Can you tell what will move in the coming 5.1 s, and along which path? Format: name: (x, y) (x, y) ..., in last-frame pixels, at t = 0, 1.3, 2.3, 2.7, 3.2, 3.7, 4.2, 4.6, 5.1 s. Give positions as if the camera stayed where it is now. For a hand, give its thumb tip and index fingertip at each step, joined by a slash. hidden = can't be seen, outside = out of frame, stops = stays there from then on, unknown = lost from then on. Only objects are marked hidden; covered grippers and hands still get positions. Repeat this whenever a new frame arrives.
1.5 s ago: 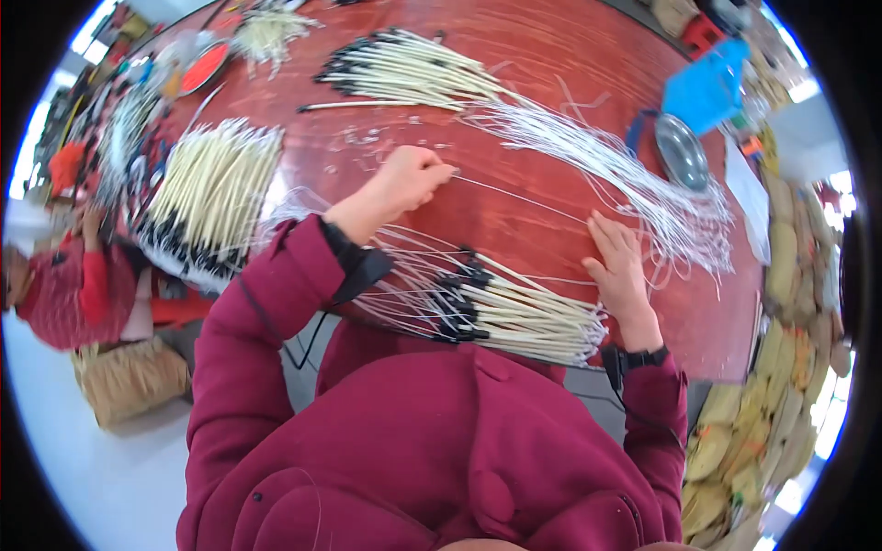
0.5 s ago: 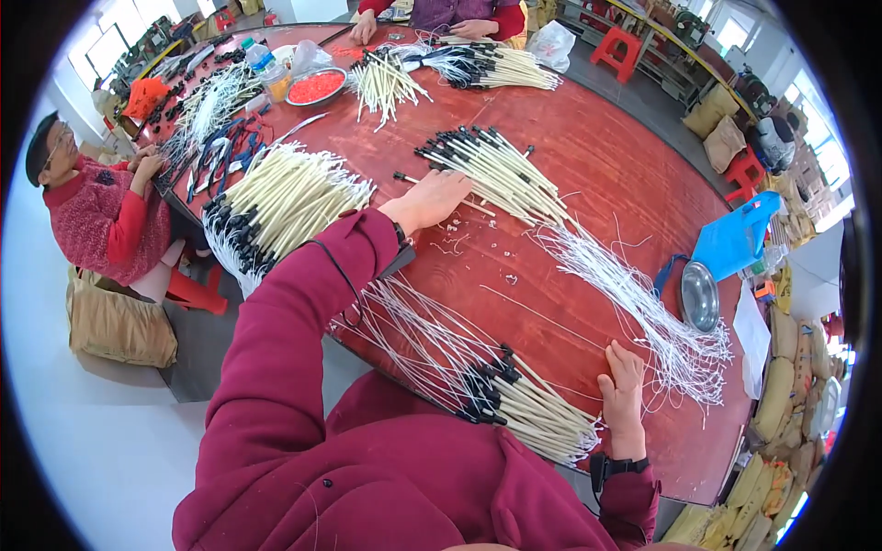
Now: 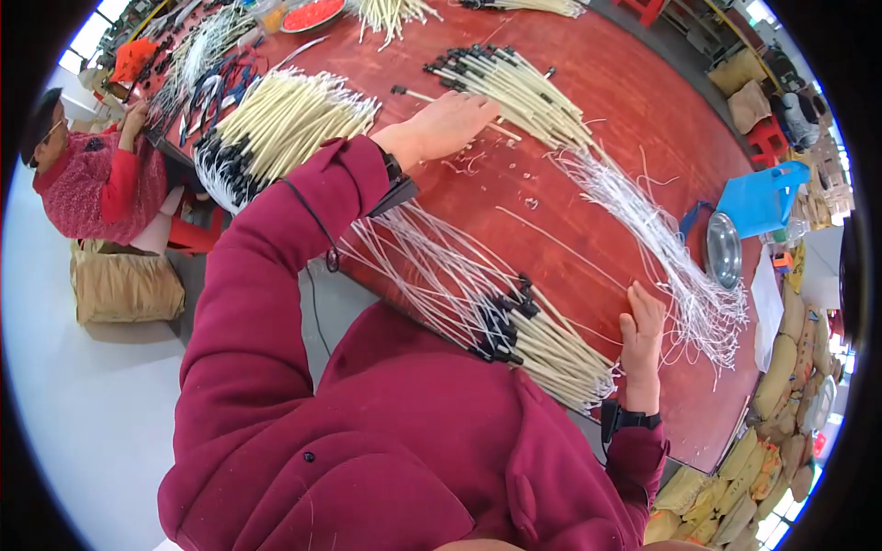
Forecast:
cream stick with black tip: (456, 113) (423, 185) (548, 245) (562, 256) (557, 293) (563, 334) hidden hidden hidden
thin white string: (565, 245) (565, 245) (607, 281) (538, 253) (434, 218) hidden hidden hidden hidden
thin white string: hidden hidden hidden hidden hidden (593, 304) (588, 286) (553, 248) (551, 252)
left hand: (475, 129)/(483, 121) (455, 192)/(453, 186) (503, 217)/(502, 203) (525, 236)/(529, 222) (342, 150)/(340, 146) (463, 215)/(477, 188) (544, 264)/(546, 256) (483, 214)/(483, 209) (485, 210)/(483, 200)
right hand: (618, 315)/(631, 291) (611, 317)/(627, 291) (598, 299)/(619, 258) (588, 290)/(593, 272) (606, 320)/(609, 305) (590, 362)/(608, 330) (614, 336)/(632, 303) (595, 315)/(617, 276) (593, 325)/(616, 285)

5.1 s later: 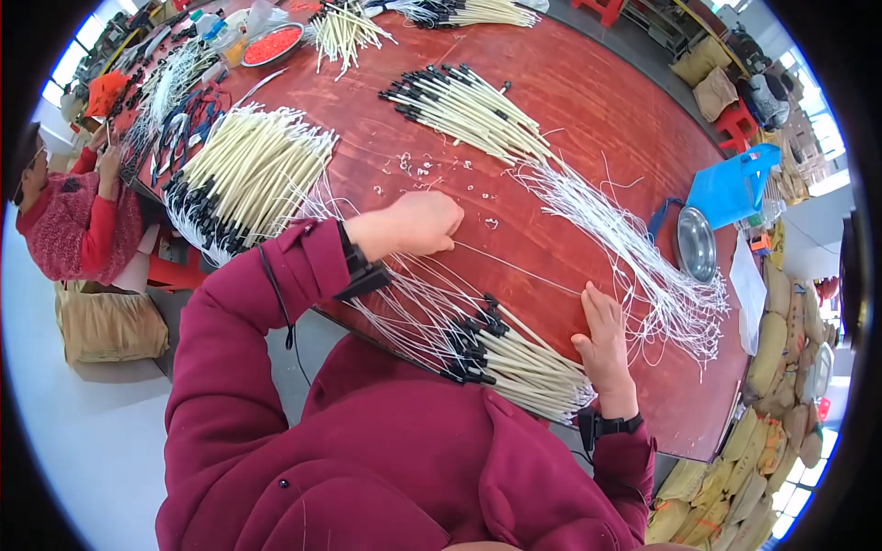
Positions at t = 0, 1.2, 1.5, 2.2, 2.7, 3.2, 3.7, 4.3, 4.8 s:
cream stick with black tip: hidden (374, 217) (376, 228) (379, 228) (382, 227) (508, 263) (516, 273) (554, 319) (575, 339)
thin white string: (518, 267) (514, 263) (514, 263) (514, 263) (514, 263) hidden hidden (424, 216) hidden
left hand: (449, 232)/(446, 222) (418, 222)/(424, 216) (418, 234)/(422, 228) (421, 232)/(426, 226) (424, 229)/(429, 223) (542, 300)/(542, 295) (457, 232)/(458, 220) (253, 118)/(253, 110) (424, 202)/(423, 173)
right hand: (566, 336)/(587, 292) (568, 329)/(588, 290) (567, 328)/(586, 290) (565, 330)/(586, 290) (564, 332)/(585, 292) (545, 335)/(574, 283) (551, 303)/(561, 272) (591, 331)/(594, 331) (585, 349)/(595, 326)

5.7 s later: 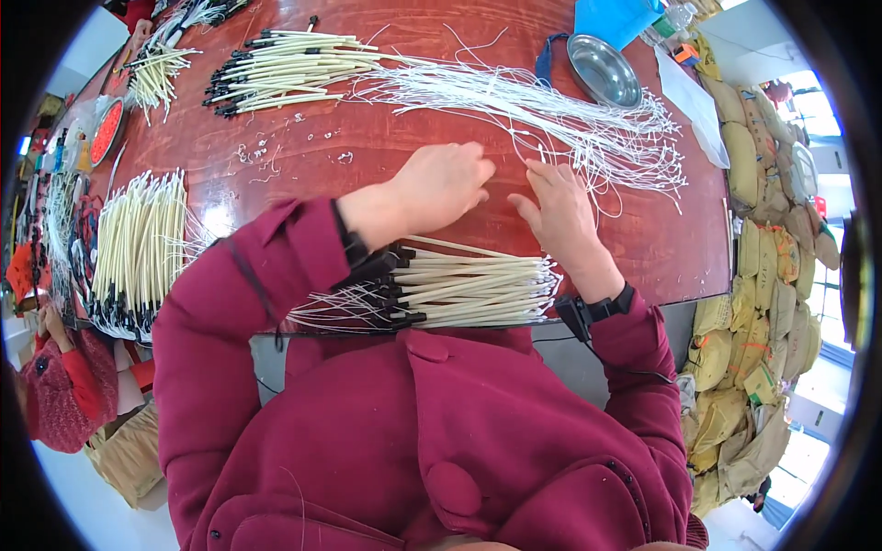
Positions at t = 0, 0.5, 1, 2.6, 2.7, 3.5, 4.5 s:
thin white string: (518, 149) (516, 184) (450, 165) (387, 175) stops
left hand: (478, 197)/(476, 183) (499, 173)/(503, 166) (374, 161)/(367, 163) (309, 83)/(315, 77) (309, 83)/(315, 75) (257, 208)/(257, 202) (271, 209)/(271, 203)
right hand: (517, 199)/(529, 170) (522, 222)/(527, 198) (524, 214)/(528, 176) (502, 220)/(514, 169) (500, 219)/(512, 168) stops

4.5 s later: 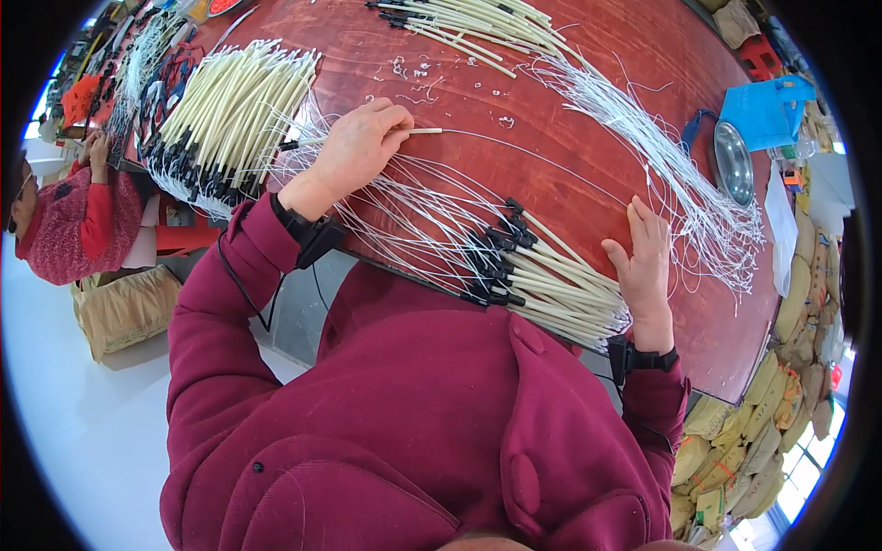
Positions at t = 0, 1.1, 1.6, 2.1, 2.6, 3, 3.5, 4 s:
cream stick with black tip: (362, 135) (536, 171) (528, 167) (517, 161) (500, 157) (501, 167) stops
thin white string: (540, 156) (540, 156) (601, 200) (601, 201) (598, 200) hidden hidden hidden
left hand: (404, 132)/(406, 126) (491, 125)/(488, 118) (474, 153)/(474, 142) (556, 176)/(559, 163) (541, 172)/(539, 166) (543, 196)/(542, 187) (540, 187)/(532, 177) (545, 196)/(539, 187)
right hand: (604, 239)/(633, 202) (610, 230)/(627, 186) (597, 209)/(606, 169) (603, 217)/(617, 190) (594, 218)/(606, 204) (589, 223)/(589, 208) (594, 218)/(603, 193) (587, 220)/(585, 198)

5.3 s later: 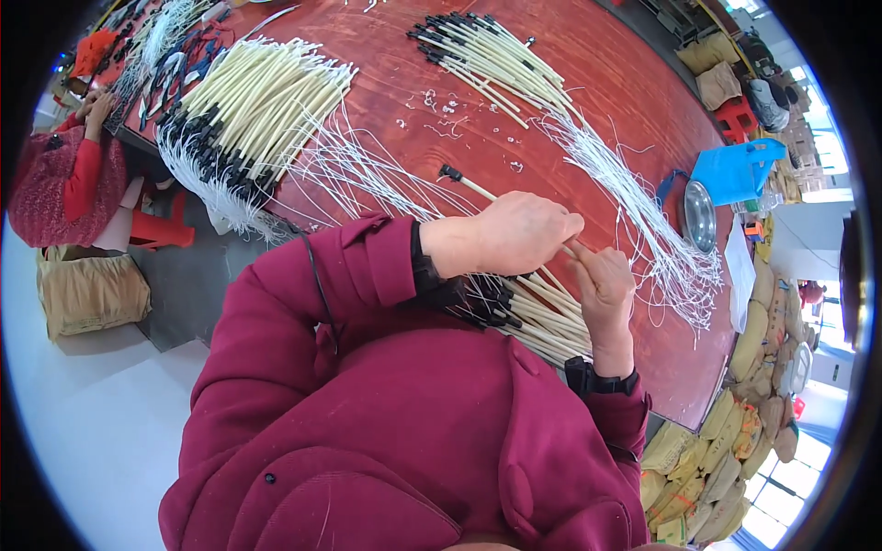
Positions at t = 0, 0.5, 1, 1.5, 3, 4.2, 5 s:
cream stick with black tip: (507, 207) (492, 210) (498, 208) (501, 212) (544, 285) hidden hidden
thin white string: hidden (580, 249) hidden hidden (403, 211) hidden hidden
left hand: (558, 248)/(558, 240) (553, 236)/(552, 225) (557, 243)/(563, 237) (560, 247)/(574, 233) (234, 140)/(228, 126) (501, 314)/(545, 283) (504, 312)/(546, 283)
right hand: (569, 265)/(574, 247) (568, 257)/(583, 229) (578, 260)/(570, 244) (576, 256)/(572, 248) (598, 322)/(599, 310) (623, 291)/(630, 269) (608, 315)/(615, 306)

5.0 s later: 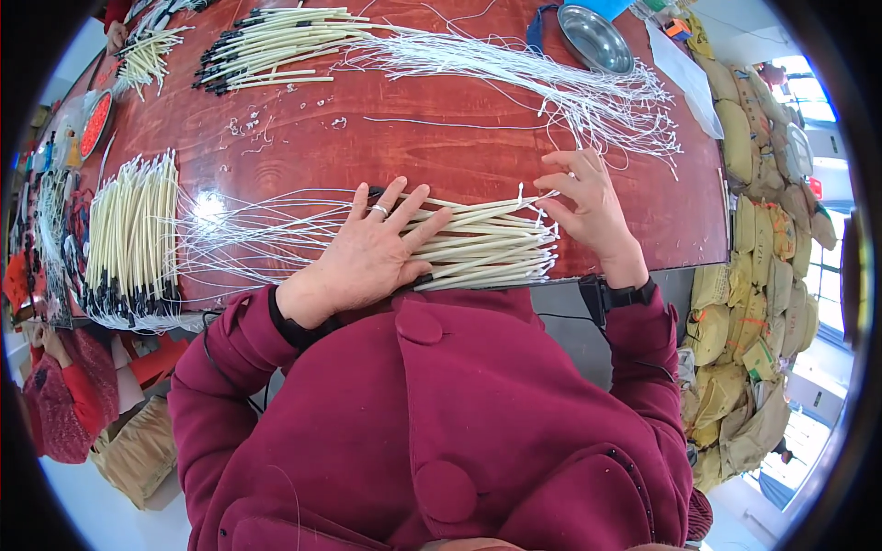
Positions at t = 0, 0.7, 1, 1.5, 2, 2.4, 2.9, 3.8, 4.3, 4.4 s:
bundle of strung cream sticks: (471, 245) (471, 245) (471, 245) (471, 245) (471, 245) (471, 245) (471, 245) (461, 261) (488, 259) (490, 253)
right hand: (543, 199)/(544, 186) (542, 191)/(541, 186) (544, 183)/(546, 176) (513, 182)/(513, 176) (510, 183)/(512, 179) (496, 176)/(497, 172) (584, 159)/(585, 153) (571, 182)/(573, 159) (580, 168)/(577, 150) (583, 165)/(579, 147)

